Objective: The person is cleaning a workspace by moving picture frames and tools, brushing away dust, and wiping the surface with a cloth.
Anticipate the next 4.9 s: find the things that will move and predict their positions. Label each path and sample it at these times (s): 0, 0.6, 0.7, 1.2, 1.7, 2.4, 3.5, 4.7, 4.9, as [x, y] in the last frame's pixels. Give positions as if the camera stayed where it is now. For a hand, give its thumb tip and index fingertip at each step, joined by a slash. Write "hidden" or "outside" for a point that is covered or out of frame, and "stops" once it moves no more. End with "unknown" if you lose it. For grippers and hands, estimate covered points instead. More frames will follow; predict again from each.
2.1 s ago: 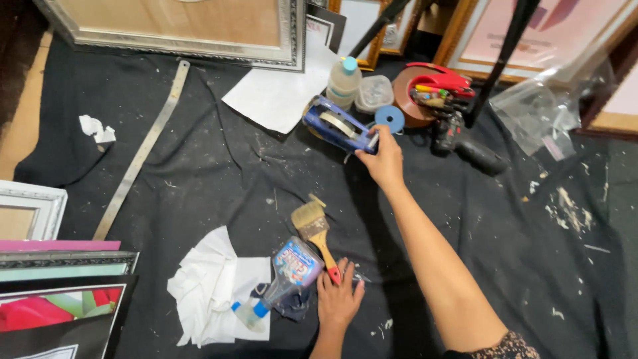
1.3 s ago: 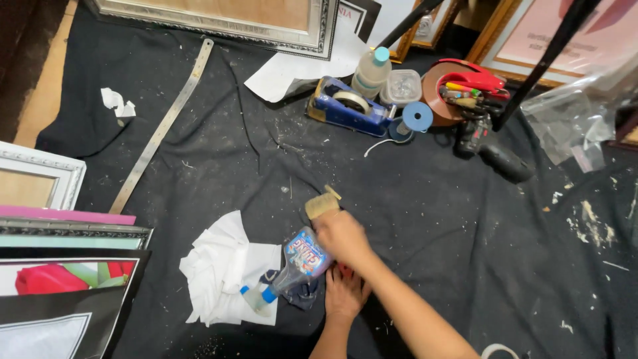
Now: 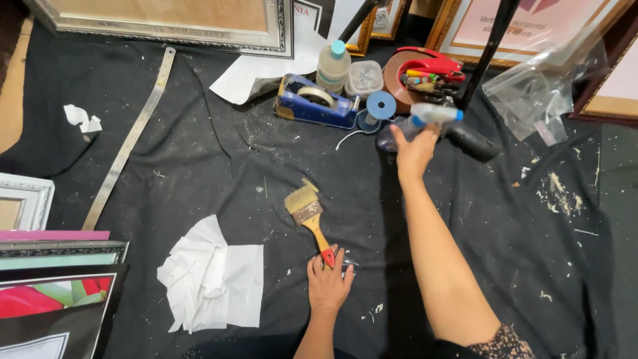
paintbrush with red-tipped handle: [311, 219] [311, 219] [311, 219] [309, 219] [327, 202] [269, 127] [281, 189] [316, 227] [320, 232]
navy cloth with white stripes: hidden [428, 144] [441, 155] [449, 237] stops
bunch of white tissues: [209, 277] [209, 277] [209, 277] [209, 277] [209, 277] [209, 277] [209, 277] [291, 297] [309, 304]
left hand: [350, 267]/[340, 250] [350, 266]/[340, 249] [350, 268]/[340, 251] [345, 276]/[341, 258] [288, 281]/[279, 246] [295, 291]/[281, 246] [293, 287]/[279, 242] [276, 320]/[262, 285] [277, 300]/[291, 289]
right hand: [393, 127]/[424, 123] [426, 165]/[430, 159] [453, 174]/[458, 169] [317, 247]/[330, 240] [339, 179]/[345, 178] [278, 123]/[278, 121] [292, 199]/[289, 194] [294, 288]/[315, 262] [332, 293]/[337, 276]

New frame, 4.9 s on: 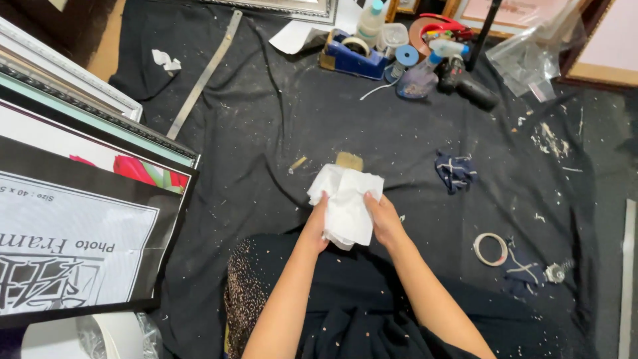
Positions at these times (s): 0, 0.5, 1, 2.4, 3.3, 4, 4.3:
bunch of white tissues: [346, 203] [376, 211] [364, 208] [391, 215] [378, 201] [313, 188] [307, 194]
left hand: [326, 188]/[331, 195] [320, 197]/[304, 195] [361, 209]/[360, 198] [355, 200]/[356, 194] [362, 187]/[350, 175] [297, 188]/[280, 181] [292, 185]/[285, 185]
right hand: [365, 192]/[367, 188] [443, 220]/[444, 218] [490, 218]/[484, 218] [466, 211]/[469, 212] [422, 191]/[419, 193] [394, 176]/[393, 173] [397, 178]/[399, 173]

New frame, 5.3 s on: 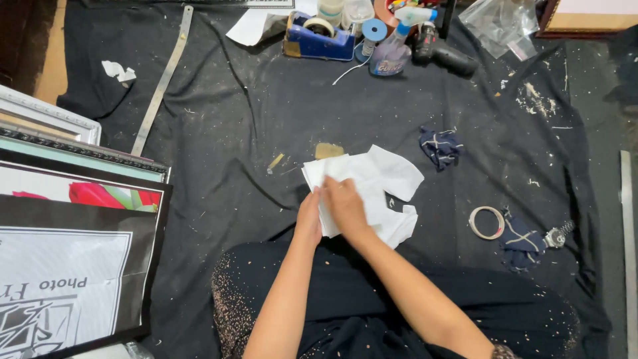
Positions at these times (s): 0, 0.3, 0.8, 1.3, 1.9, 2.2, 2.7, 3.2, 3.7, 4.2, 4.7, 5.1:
bunch of white tissues: [339, 187] [329, 190] [311, 190] [327, 187] [338, 185] [328, 188] [322, 190] [319, 192] [314, 188] [329, 188] [328, 185] [327, 181]
left hand: [321, 180]/[319, 183] [316, 185]/[311, 187] [305, 190]/[305, 183] [320, 192]/[322, 182] [319, 187]/[318, 188] [320, 181]/[313, 188] [297, 194]/[284, 202] [290, 196]/[284, 201] [358, 171]/[359, 153] [311, 193]/[305, 178] [288, 194]/[290, 204] [280, 182]/[308, 186]
right hand: [324, 191]/[324, 184] [336, 196]/[322, 188] [395, 160]/[400, 157] [441, 139]/[457, 133] [329, 194]/[318, 175] [344, 197]/[342, 179] [386, 201]/[383, 198] [417, 187]/[417, 182] [459, 161]/[463, 160] [421, 143]/[425, 141] [290, 188]/[297, 181] [302, 208]/[312, 181]

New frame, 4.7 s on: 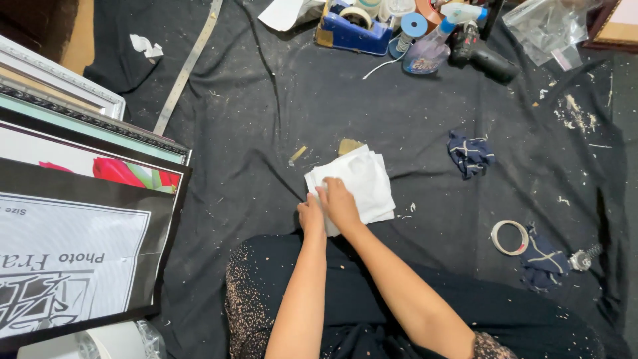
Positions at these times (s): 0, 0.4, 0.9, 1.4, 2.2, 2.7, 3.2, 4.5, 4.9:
bunch of white tissues: [354, 187] [355, 185] [382, 196] [387, 209] [386, 205] [414, 243] [389, 218] [389, 171] [385, 80]
left hand: [311, 192]/[311, 202] [308, 182]/[335, 187] [349, 198]/[320, 143] [372, 201]/[356, 183] [359, 214]/[369, 200] [404, 253]/[399, 244] [393, 212]/[375, 195] [371, 179]/[366, 178] [314, 179]/[299, 170]
right hand: [317, 188]/[324, 181] [326, 209]/[338, 182] [395, 196]/[383, 191] [451, 171]/[408, 179] [417, 215]/[417, 198] [432, 222]/[425, 216] [411, 219]/[443, 184] [385, 185]/[389, 177] [390, 94]/[391, 86]

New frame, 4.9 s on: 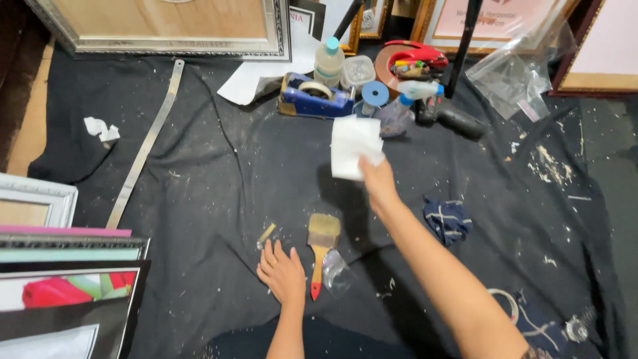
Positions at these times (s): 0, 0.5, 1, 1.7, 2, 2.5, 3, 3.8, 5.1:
paintbrush with red-tipped handle: [321, 247] [321, 247] [320, 244] [445, 297] [449, 301] [449, 301] [449, 301] [449, 301] [450, 294]
navy cloth with white stripes: [447, 219] [447, 219] [447, 219] [447, 219] [443, 220] [396, 236] stops
bunch of white tissues: [356, 148] [380, 64] [376, 73] stops
small clear plastic bag: [337, 272] [337, 272] [337, 272] [321, 256] [287, 249] stops
thin white tape roll: [502, 305] [502, 305] [502, 305] [502, 305] [502, 305] [502, 305] [502, 305] [417, 214] [376, 69]
left hand: [292, 251]/[275, 243] [292, 249]/[276, 242] [289, 246]/[278, 241] [318, 257]/[324, 256] [347, 266]/[355, 261] [410, 302]/[405, 306] [408, 306]/[405, 306] [339, 246]/[331, 234] [335, 245]/[327, 237]
right hand: [362, 163]/[363, 152] [378, 74]/[407, 53] [312, 260]/[312, 262] [439, 306]/[428, 296] [439, 238]/[434, 216] [443, 249]/[442, 238] [529, 259]/[534, 263] [421, 234]/[420, 228] [440, 296]/[444, 289]

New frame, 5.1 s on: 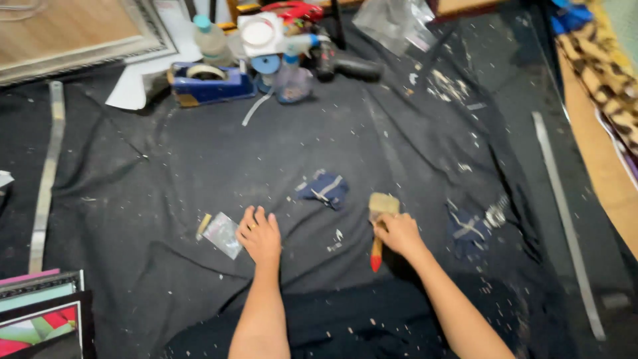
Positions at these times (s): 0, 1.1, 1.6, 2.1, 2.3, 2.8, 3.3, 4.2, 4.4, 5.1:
paintbrush with red-tipped handle: [381, 224] [356, 241] [340, 246] [340, 246] [340, 246] [340, 246] [340, 246] [377, 153] [361, 145] [361, 162]
navy cloth with white stripes: [469, 230] [452, 218] [378, 245] [387, 241] [394, 228] [334, 226] [354, 244] stops
small clear plastic bag: [224, 234] [224, 234] [224, 234] [223, 232] [214, 230] [189, 251] stops
left hand: [270, 214]/[260, 210] [356, 257]/[345, 250] [243, 239]/[204, 230] [227, 244]/[219, 246] [214, 244]/[208, 244] [200, 279]/[179, 275] outside [301, 244]/[298, 239] [323, 249]/[319, 234] [328, 195]/[320, 180]
right hand: [377, 230]/[380, 223] [440, 227]/[444, 221] [398, 229]/[403, 224] [372, 260]/[381, 233] [388, 250]/[384, 243] [343, 227]/[340, 214] [337, 249]/[323, 244] [380, 145]/[383, 143] [357, 161]/[353, 155] [417, 146]/[422, 130]

